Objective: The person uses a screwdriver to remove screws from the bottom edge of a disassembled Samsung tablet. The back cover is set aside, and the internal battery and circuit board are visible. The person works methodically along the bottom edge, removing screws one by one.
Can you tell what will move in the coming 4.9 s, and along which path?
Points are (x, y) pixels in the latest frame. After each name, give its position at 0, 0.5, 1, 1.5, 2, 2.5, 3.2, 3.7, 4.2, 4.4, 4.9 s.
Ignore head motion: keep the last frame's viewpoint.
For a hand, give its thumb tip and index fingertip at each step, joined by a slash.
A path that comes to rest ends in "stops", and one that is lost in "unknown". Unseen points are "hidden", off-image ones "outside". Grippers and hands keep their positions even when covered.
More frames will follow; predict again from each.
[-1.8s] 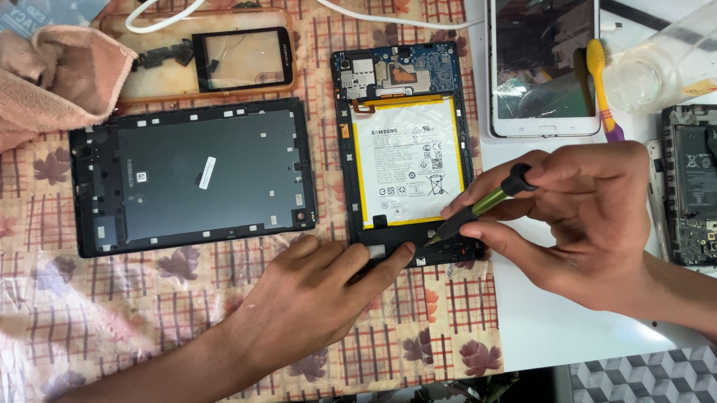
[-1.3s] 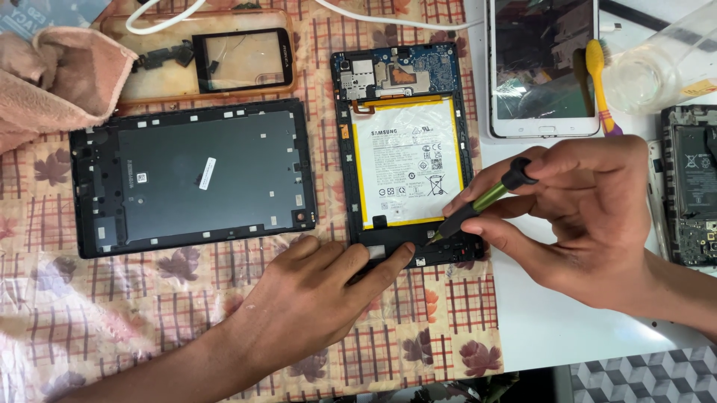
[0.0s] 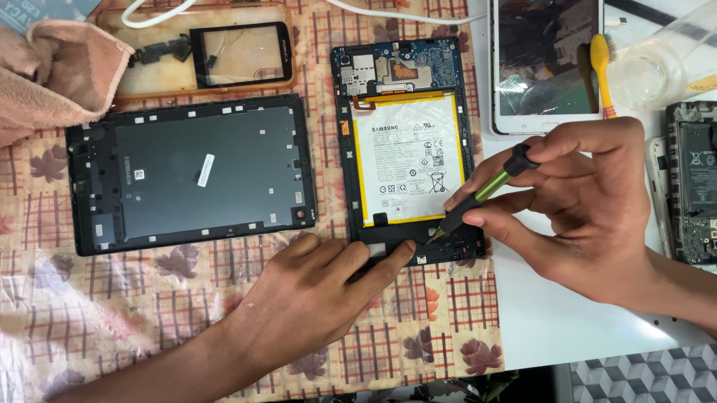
green and black precision screwdriver: (481, 195) (486, 211) (488, 212) (487, 234) (484, 227) (487, 227) (490, 222) (478, 176) (452, 196) (474, 176) (484, 181)
left hand: (377, 295)/(402, 250) (377, 277)/(411, 249) (364, 281)/(406, 251) (368, 280)/(408, 254) stops
right hand: (485, 218)/(538, 155) (484, 232)/(539, 169) (487, 233)/(549, 168) (471, 257)/(549, 201) (488, 255)/(528, 205) (494, 247)/(547, 192) (498, 240)/(551, 182) (487, 189)/(514, 123) (459, 203)/(462, 133) (476, 188)/(507, 114) (486, 196)/(529, 134)

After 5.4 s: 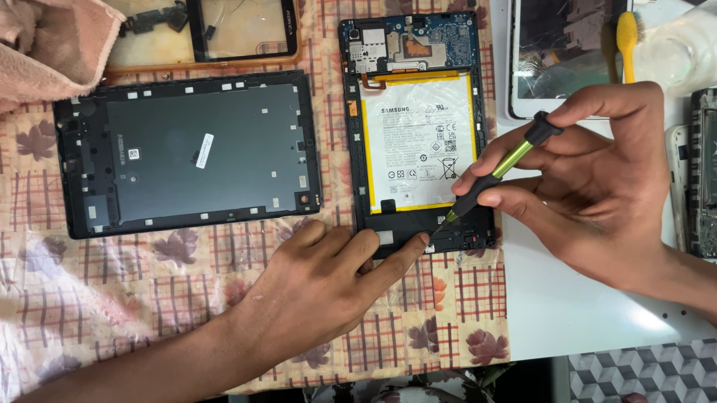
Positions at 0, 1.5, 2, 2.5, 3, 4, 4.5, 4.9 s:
green and black precision screwdriver: (497, 172) (497, 185) (493, 217) (500, 226) (492, 210) (492, 219) (499, 216) (499, 213)
right hand: (499, 187)/(551, 125) (498, 203)/(560, 145) (472, 239)/(531, 170) (492, 248)/(551, 191) (481, 253)/(552, 183) (484, 244)/(559, 181) (494, 240)/(553, 165) (491, 240)/(551, 162)

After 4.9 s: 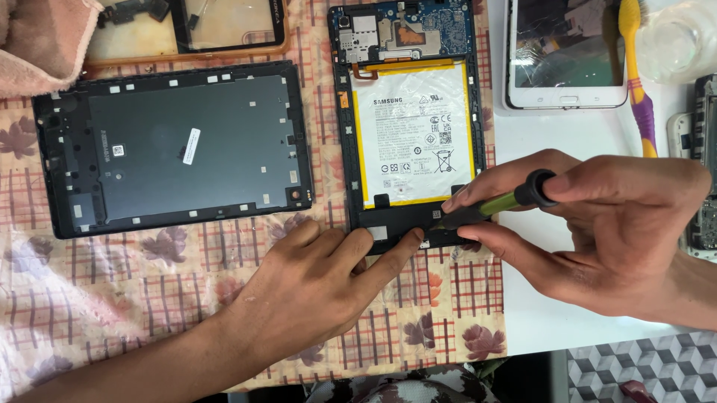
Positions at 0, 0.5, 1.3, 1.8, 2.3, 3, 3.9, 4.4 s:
green and black precision screwdriver: (490, 207) (487, 209) (487, 205) (480, 199) (481, 202) (500, 205) (503, 201) (501, 197)
left hand: (371, 265)/(407, 238) (370, 265)/(402, 241) (367, 265)/(404, 238) (362, 264)/(403, 232) (370, 263)/(402, 232) (395, 287)/(397, 238) (385, 276)/(392, 269) (328, 244)/(363, 228)
right hand: (483, 234)/(541, 155) (480, 235)/(530, 159) (476, 228)/(545, 155) (471, 227)/(536, 164) (470, 226)/(536, 169) (486, 234)/(580, 164) (489, 228)/(583, 151) (490, 221)/(581, 155)

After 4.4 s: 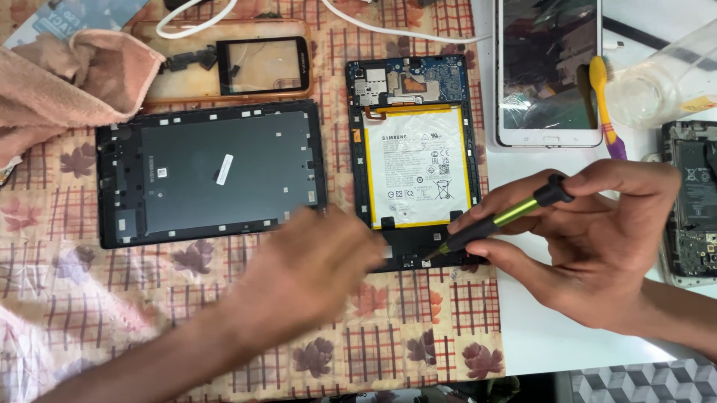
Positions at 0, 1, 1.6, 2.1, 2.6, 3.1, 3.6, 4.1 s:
green and black precision screwdriver: (497, 221) (481, 232) (489, 230) (480, 232) (466, 248) (456, 266) (452, 262) (458, 277)
left hand: (340, 262)/(373, 248) (297, 170)/(296, 169) (369, 280)/(399, 274) (373, 301)/(394, 281) (368, 295)/(396, 279) (369, 290)/(397, 280) (364, 294)/(394, 283) (379, 301)/(398, 263)
right hand: (489, 244)/(564, 185) (471, 256)/(533, 195) (477, 251)/(553, 198) (466, 253)/(536, 198) (471, 269)/(516, 228) (478, 288)/(493, 257) (450, 289)/(474, 252) (446, 300)/(474, 273)

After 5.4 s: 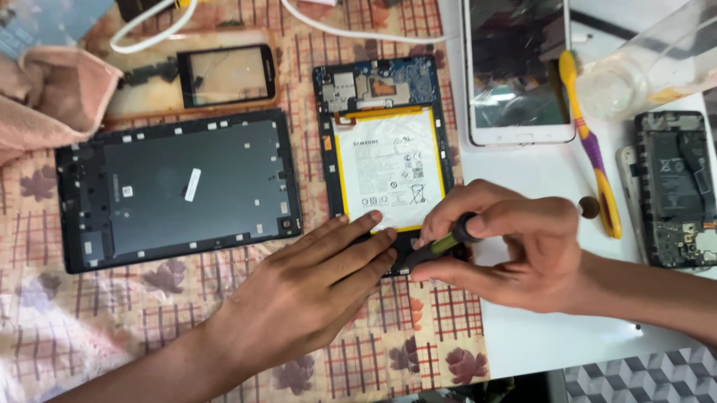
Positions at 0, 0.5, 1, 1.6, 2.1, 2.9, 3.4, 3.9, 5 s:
green and black precision screwdriver: (439, 246) (433, 264) (429, 243) (425, 248) (426, 247) (479, 192) (482, 186) (457, 190) (438, 262)
left hand: (372, 292)/(390, 256) (379, 284)/(390, 243) (376, 290)/(386, 241) (375, 291)/(387, 241) (365, 297)/(388, 258) (381, 274)/(390, 270) (308, 198)/(329, 196) (270, 168)/(264, 166) (339, 309)/(359, 244)
right hand: (426, 281)/(477, 218) (420, 292)/(464, 255) (419, 271)/(463, 213) (433, 276)/(454, 226) (436, 268)/(463, 222) (474, 214)/(549, 150) (480, 206)/(553, 140) (459, 212)/(511, 149) (440, 287)/(500, 234)

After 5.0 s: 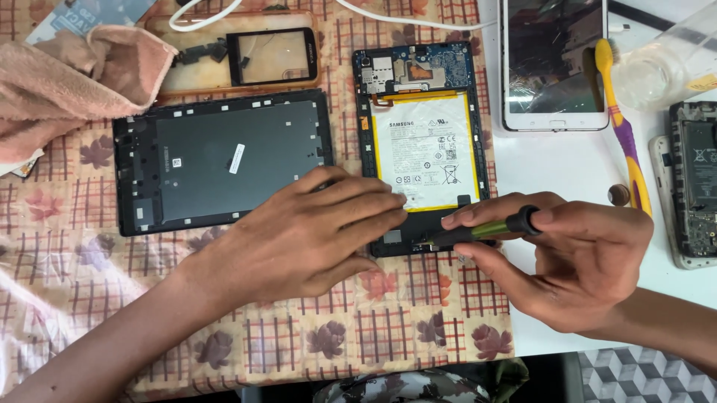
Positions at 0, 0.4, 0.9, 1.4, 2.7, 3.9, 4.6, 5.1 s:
green and black precision screwdriver: (476, 232) (449, 238) (382, 239) (396, 225) (415, 215) (421, 219) (403, 232) (394, 229)
left hand: (374, 278)/(396, 218) (374, 264)/(380, 201) (376, 260)/(371, 187) (375, 265)/(369, 190) (375, 262)/(372, 188) (381, 258)/(378, 180) (377, 260)/(379, 183) (374, 240)/(383, 190)
right hand: (475, 258)/(540, 203) (449, 266)/(488, 210) (397, 276)/(402, 223) (401, 256)/(427, 198) (416, 240)/(448, 187) (423, 239)/(456, 194) (405, 252)/(421, 219) (408, 246)/(407, 209)

